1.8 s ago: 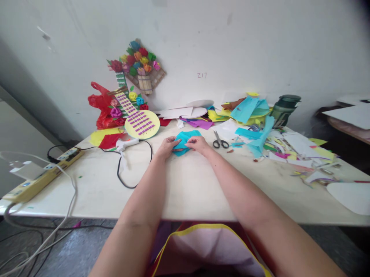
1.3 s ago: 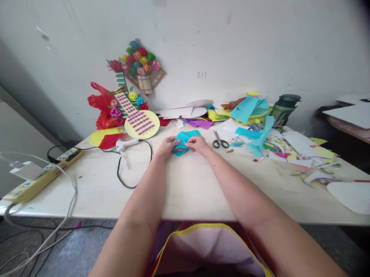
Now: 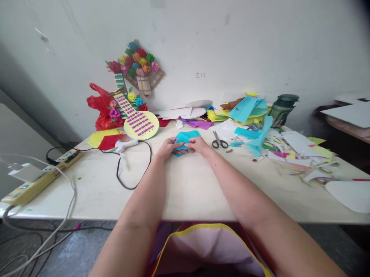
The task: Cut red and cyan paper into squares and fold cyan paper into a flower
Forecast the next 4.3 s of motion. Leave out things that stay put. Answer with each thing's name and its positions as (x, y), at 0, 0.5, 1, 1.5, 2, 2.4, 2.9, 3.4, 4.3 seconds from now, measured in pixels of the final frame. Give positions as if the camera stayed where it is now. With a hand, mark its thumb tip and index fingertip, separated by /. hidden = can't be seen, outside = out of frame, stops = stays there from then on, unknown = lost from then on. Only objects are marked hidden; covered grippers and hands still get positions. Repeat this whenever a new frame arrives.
right hand: (184, 145)/(191, 146) (184, 145)/(191, 145) (187, 139)/(196, 141) stops

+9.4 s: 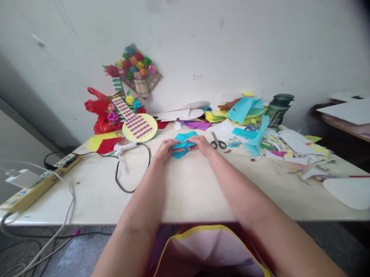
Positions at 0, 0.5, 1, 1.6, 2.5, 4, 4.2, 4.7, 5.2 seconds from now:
right hand: (189, 140)/(186, 141) (189, 136)/(188, 141) (187, 141)/(190, 145) (188, 143)/(191, 144) (185, 142)/(188, 145) (183, 142)/(187, 145) (183, 141)/(187, 145) (183, 144)/(186, 144) (184, 144)/(186, 143)

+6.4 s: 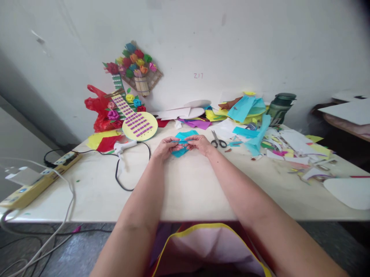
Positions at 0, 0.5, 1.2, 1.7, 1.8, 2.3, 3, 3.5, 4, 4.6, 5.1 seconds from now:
left hand: (178, 143)/(178, 140) (178, 143)/(179, 140) (178, 143)/(179, 141) (178, 145)/(180, 140) (179, 146)/(180, 141) (182, 147)/(181, 142) (181, 147)/(180, 140) (180, 144)/(178, 135) (173, 135)/(178, 140) (178, 141)/(178, 146) (179, 143)/(179, 142)

